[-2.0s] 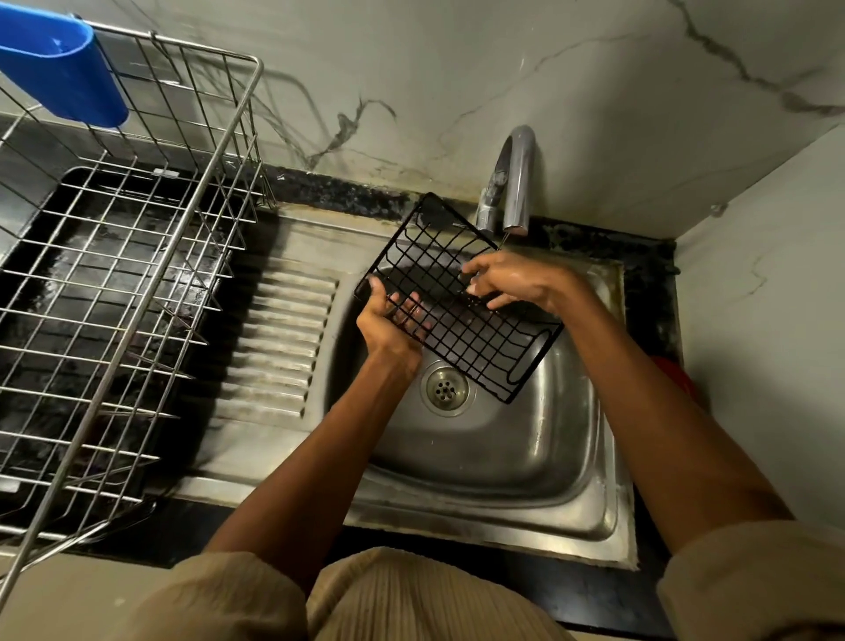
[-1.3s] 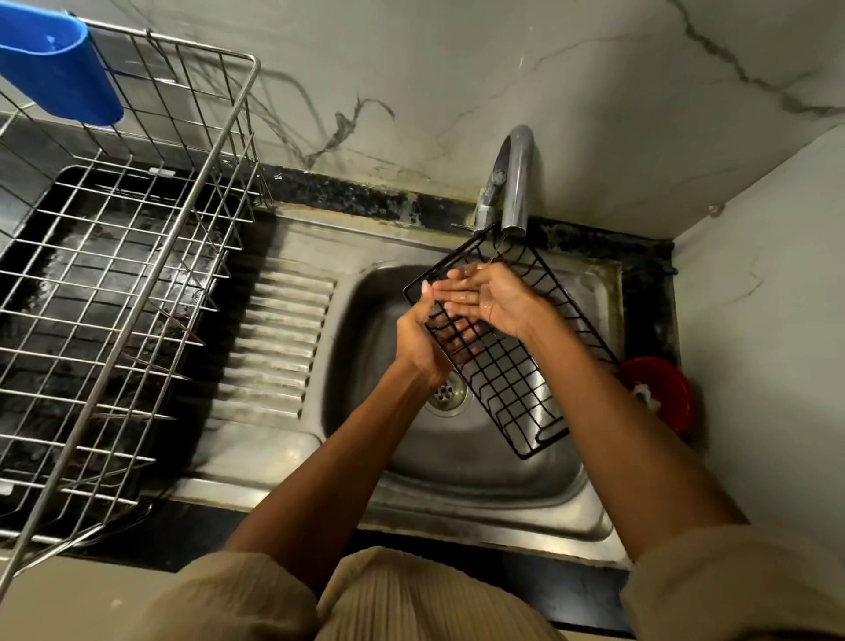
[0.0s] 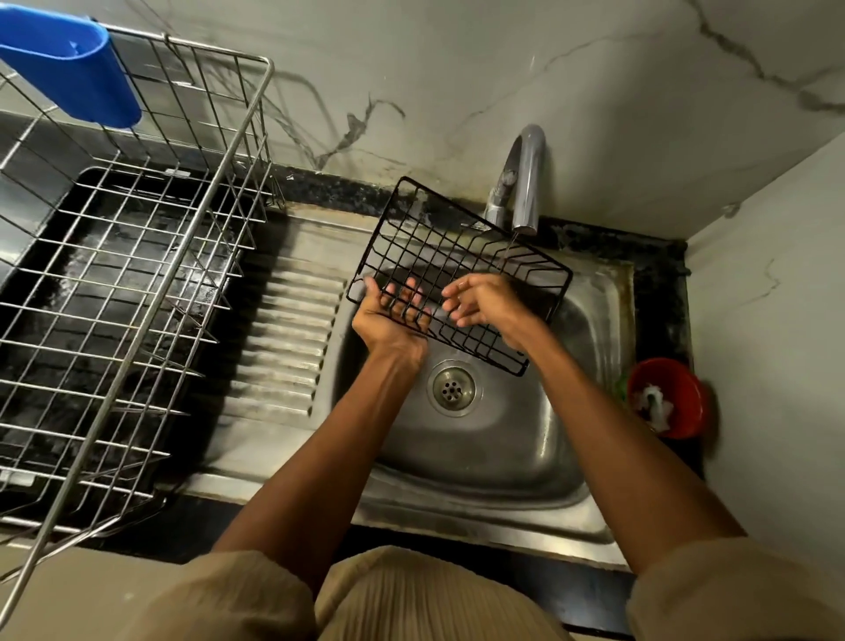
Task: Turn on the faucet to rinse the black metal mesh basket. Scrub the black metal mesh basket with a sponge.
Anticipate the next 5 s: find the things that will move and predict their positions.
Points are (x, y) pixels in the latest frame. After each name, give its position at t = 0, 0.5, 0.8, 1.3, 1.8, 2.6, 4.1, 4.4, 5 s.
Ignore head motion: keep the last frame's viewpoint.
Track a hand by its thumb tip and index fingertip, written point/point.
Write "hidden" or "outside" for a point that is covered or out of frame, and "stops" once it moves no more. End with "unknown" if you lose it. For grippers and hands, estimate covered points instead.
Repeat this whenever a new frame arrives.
black wire mesh basket: (458, 274) (449, 284) (469, 311) (502, 336) (493, 345) (490, 355) (450, 383) (450, 375) (474, 367)
small pale green sponge: (654, 406) (654, 406) (654, 406) (654, 406) (649, 388) (569, 327) (488, 312) (493, 289) (525, 312)
left hand: (372, 272)/(399, 288) (381, 289)/(413, 280) (438, 311)/(443, 341) (473, 320)/(473, 317) (480, 322)/(483, 335) (467, 331)/(469, 348) (485, 378)/(487, 387) (462, 350)/(479, 353) (466, 345)/(478, 347)
right hand: (470, 308)/(449, 302) (443, 351)/(445, 338) (492, 325)/(478, 326) (504, 318)/(494, 315) (647, 396)/(651, 383) (582, 331)/(575, 298) (477, 292)/(486, 318) (476, 270)/(480, 287) (503, 265)/(503, 298)

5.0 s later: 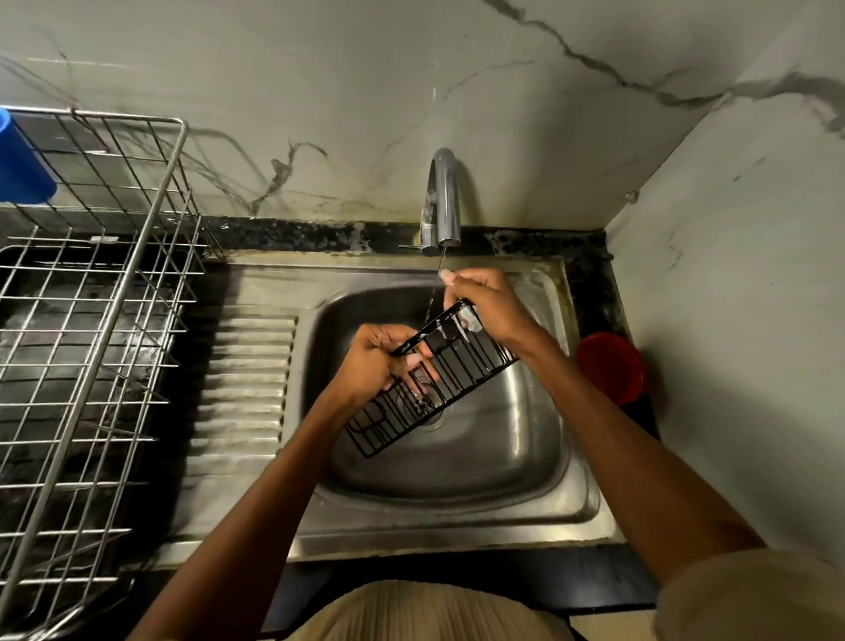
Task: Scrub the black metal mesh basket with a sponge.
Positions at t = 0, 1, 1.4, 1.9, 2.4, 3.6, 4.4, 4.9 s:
black wire mesh basket: (430, 377) (454, 361) (444, 377) (443, 353) (415, 357) (423, 376) (430, 382) (444, 413)
small pale green sponge: (469, 317) (417, 302) (465, 303) (409, 325) (436, 335) (452, 368) (448, 359) (421, 360)
left hand: (420, 358)/(430, 357) (421, 329)/(445, 346) (416, 358)/(440, 367) (418, 357)/(438, 358) (425, 356)/(426, 330) (432, 388)/(423, 381) (443, 403)/(444, 387) (447, 436)/(457, 425)
right hand: (439, 277)/(444, 307) (420, 291)/(423, 305) (485, 315)/(457, 295) (432, 363)/(404, 334) (455, 357)/(432, 334) (468, 372)/(451, 353) (463, 357)/(448, 340) (432, 359)/(408, 354)

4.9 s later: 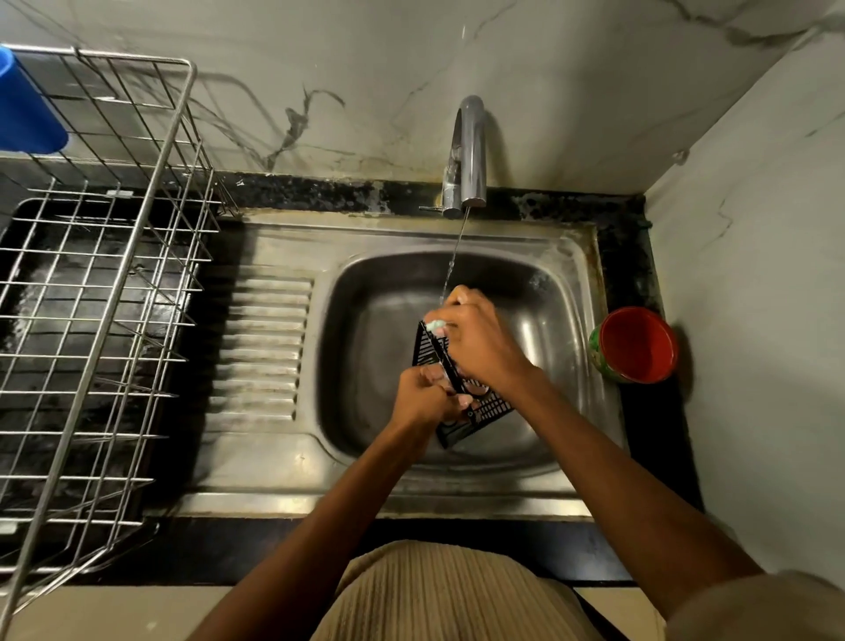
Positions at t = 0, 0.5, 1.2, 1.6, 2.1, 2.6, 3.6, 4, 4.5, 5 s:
black wire mesh basket: (459, 383) (446, 343) (446, 357) (447, 361) (455, 351) (454, 345) (452, 372) (453, 358) (428, 344) (422, 344)
small pale green sponge: (437, 328) (446, 292) (433, 322) (415, 330) (473, 313) (476, 355) (473, 405) (487, 353) (458, 373) (434, 378)
left hand: (462, 406)/(472, 397) (455, 380)/(461, 377) (444, 404)/(452, 394) (451, 391)/(456, 391) (443, 396)/(459, 378) (453, 391)/(465, 372) (428, 341)/(446, 335) (441, 352)/(469, 339) (442, 365)/(462, 349) (430, 372)/(452, 355)
right hand: (449, 328)/(424, 322) (460, 299)/(440, 283) (458, 333)/(430, 312) (441, 344)/(415, 318) (495, 335)/(479, 308) (508, 369)/(491, 343) (497, 413)/(479, 390) (496, 358)/(492, 330) (479, 379)/(462, 353) (449, 395)/(430, 372)

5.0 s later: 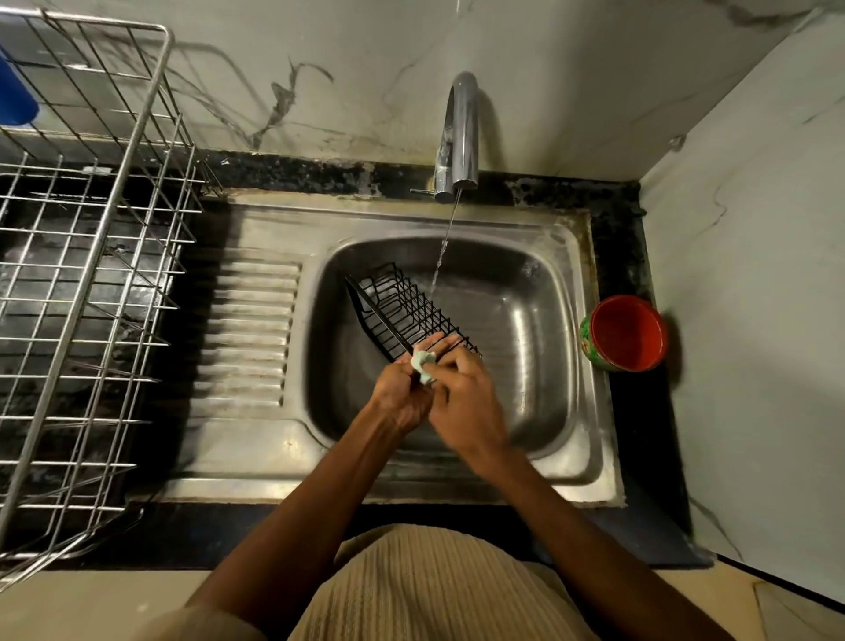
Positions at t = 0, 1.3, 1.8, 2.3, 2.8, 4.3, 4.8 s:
black wire mesh basket: (412, 330) (410, 340) (411, 351) (406, 354) (404, 355) (434, 364) (439, 354)
small pale green sponge: (424, 365) (454, 358) (430, 359) (428, 355) (407, 355) (390, 287) (426, 390)
left hand: (420, 359)/(443, 342) (409, 353)/(444, 346) (395, 353)/(444, 354) (405, 355)/(442, 355) (425, 391)/(441, 374) (434, 413)/(437, 391) (395, 361)/(444, 383)
right hand: (439, 382)/(420, 359) (471, 373)/(455, 350) (433, 362)/(421, 346) (427, 356)/(419, 343) (416, 363)/(395, 349) (409, 304)/(383, 290) (462, 410)/(422, 379)

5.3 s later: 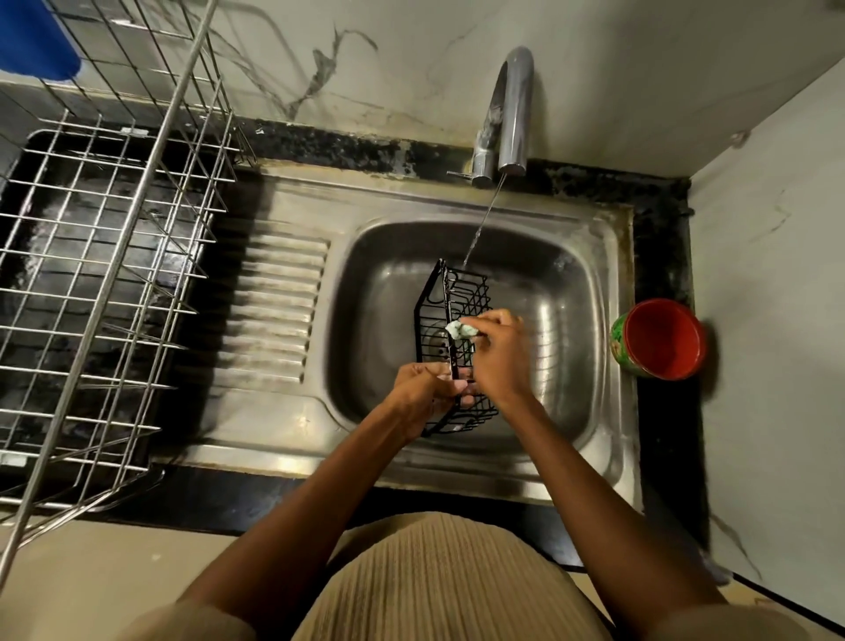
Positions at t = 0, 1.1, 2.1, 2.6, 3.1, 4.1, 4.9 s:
black wire mesh basket: (456, 348) (427, 341) (432, 350) (430, 351) (429, 348) (428, 349) (424, 333)
small pale green sponge: (461, 330) (455, 346) (470, 341) (464, 318) (463, 309) (433, 281) (405, 261)
left hand: (460, 392)/(466, 385) (450, 420)/(453, 395) (417, 356)/(411, 348) (415, 359)/(417, 344) (418, 353)/(422, 342) (409, 357)/(417, 346) (413, 355)/(418, 350)
right hand: (485, 343)/(464, 316) (467, 356)/(447, 343) (487, 345)/(478, 337) (461, 324)/(460, 304) (455, 312)/(461, 302) (436, 289)/(426, 279) (422, 263)/(402, 247)

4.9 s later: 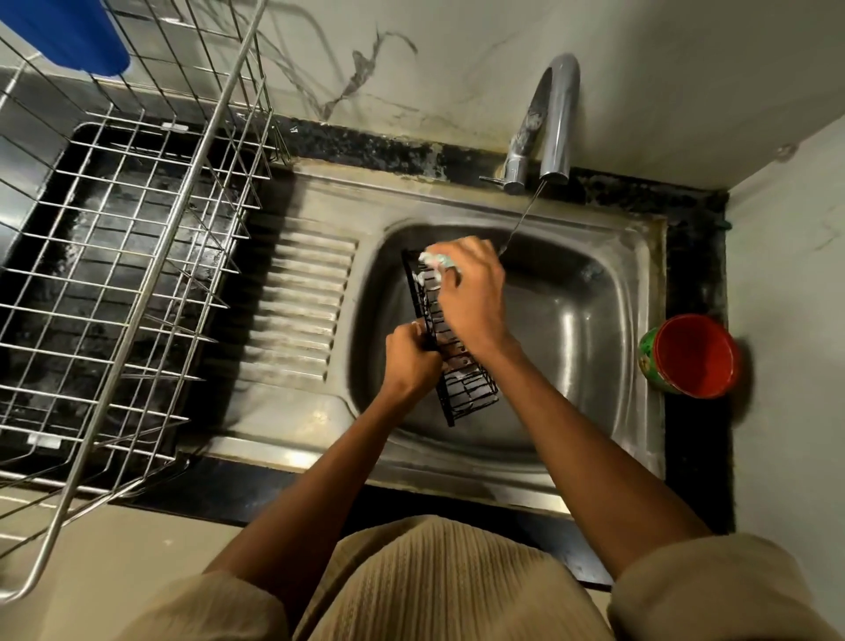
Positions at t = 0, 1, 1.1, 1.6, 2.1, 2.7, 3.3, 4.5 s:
black wire mesh basket: (449, 337) (469, 354) (458, 343) (457, 341) (478, 350) (472, 347) (484, 351) (490, 366)
small pale green sponge: (434, 264) (444, 322) (458, 317) (462, 360) (458, 270) (461, 346) (444, 311) (485, 310)
left hand: (437, 359)/(442, 355) (437, 295)/(489, 309) (425, 295)/(483, 309) (408, 287)/(466, 316) (439, 309)/(484, 350) (445, 316)/(477, 329) (430, 309)/(460, 313) (448, 331)/(452, 340)
right hand: (451, 267)/(433, 251) (449, 318)/(441, 312) (457, 314)/(448, 304) (486, 350)/(459, 337) (474, 274)/(451, 256) (479, 361)/(457, 338) (455, 347)/(438, 318) (516, 311)/(490, 292)

